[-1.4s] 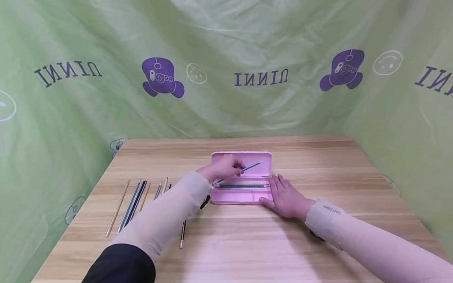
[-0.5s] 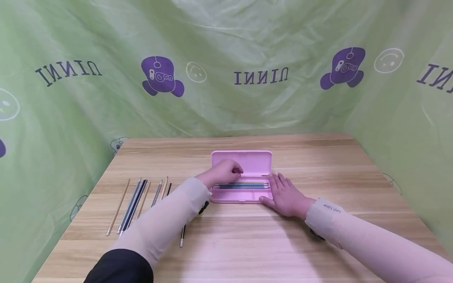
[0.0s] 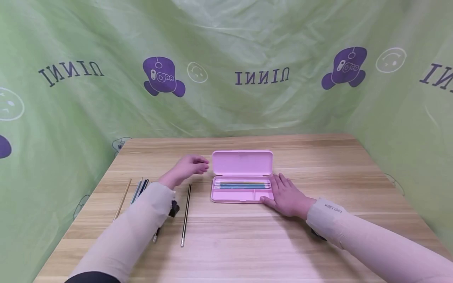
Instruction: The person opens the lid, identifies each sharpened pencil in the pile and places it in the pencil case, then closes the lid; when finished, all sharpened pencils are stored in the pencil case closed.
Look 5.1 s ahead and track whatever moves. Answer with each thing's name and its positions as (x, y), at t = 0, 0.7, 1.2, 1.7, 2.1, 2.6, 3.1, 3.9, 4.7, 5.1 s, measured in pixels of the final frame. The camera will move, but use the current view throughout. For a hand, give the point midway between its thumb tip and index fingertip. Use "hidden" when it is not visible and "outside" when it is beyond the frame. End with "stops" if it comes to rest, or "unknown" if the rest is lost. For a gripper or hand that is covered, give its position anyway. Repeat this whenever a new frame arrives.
teal pencil: (136, 193) (136, 193) (136, 193) (136, 193) (136, 193) (127, 210) (128, 206) (167, 169) (208, 166) (227, 166)
left hand: (207, 165) (148, 166) (130, 180) (131, 191) (133, 197) (133, 200) (133, 191) (170, 158) (214, 159) (233, 163)

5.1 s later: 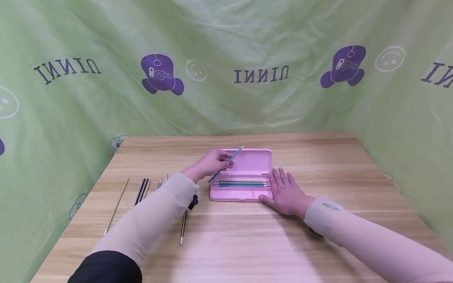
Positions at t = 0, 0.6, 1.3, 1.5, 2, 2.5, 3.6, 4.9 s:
teal pencil: (226, 164) (238, 169) (243, 180) (243, 180) (244, 182) (243, 182) hidden hidden
teal pencil: (159, 185) (159, 185) (159, 185) (159, 185) (159, 185) (159, 185) (159, 185) (150, 208)
left hand: (231, 161) (245, 169) (247, 172) (245, 176) (242, 179) (230, 172) (146, 183) (154, 198)

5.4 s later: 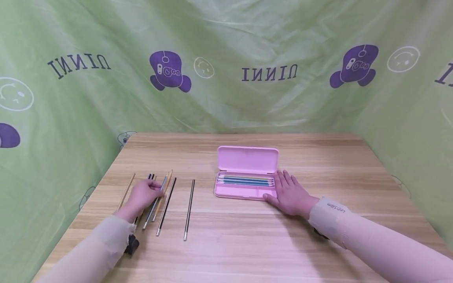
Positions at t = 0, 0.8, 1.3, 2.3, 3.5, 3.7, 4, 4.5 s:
teal pencil: (155, 202) (180, 156) (206, 154) (245, 168) (247, 180) (247, 180) hidden hidden
left hand: (161, 192) (181, 148) (208, 146) (251, 167) (249, 170) (237, 163) (198, 153) (162, 175)

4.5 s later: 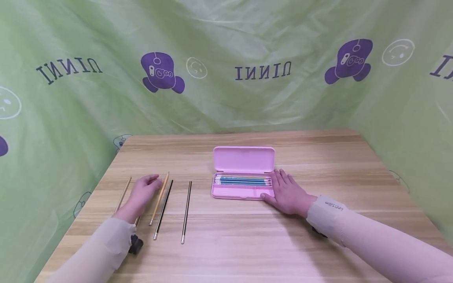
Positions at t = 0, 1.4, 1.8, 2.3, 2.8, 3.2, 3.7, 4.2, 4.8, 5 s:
orange-yellow pencil: (159, 199) (159, 198) (160, 198) (177, 169) (210, 159) (236, 158) (245, 169) (246, 174) stops
left hand: (158, 178) (158, 191) (160, 192) (178, 163) (213, 156) (239, 159) (250, 171) (247, 175) stops

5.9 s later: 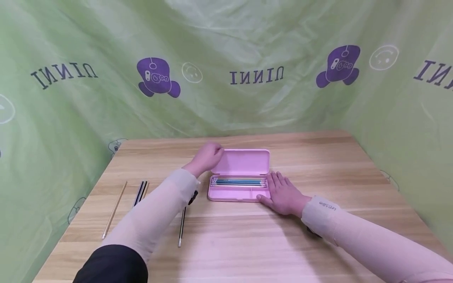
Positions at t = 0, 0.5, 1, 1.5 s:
left hand: (225, 149) (224, 166) (224, 181) unknown

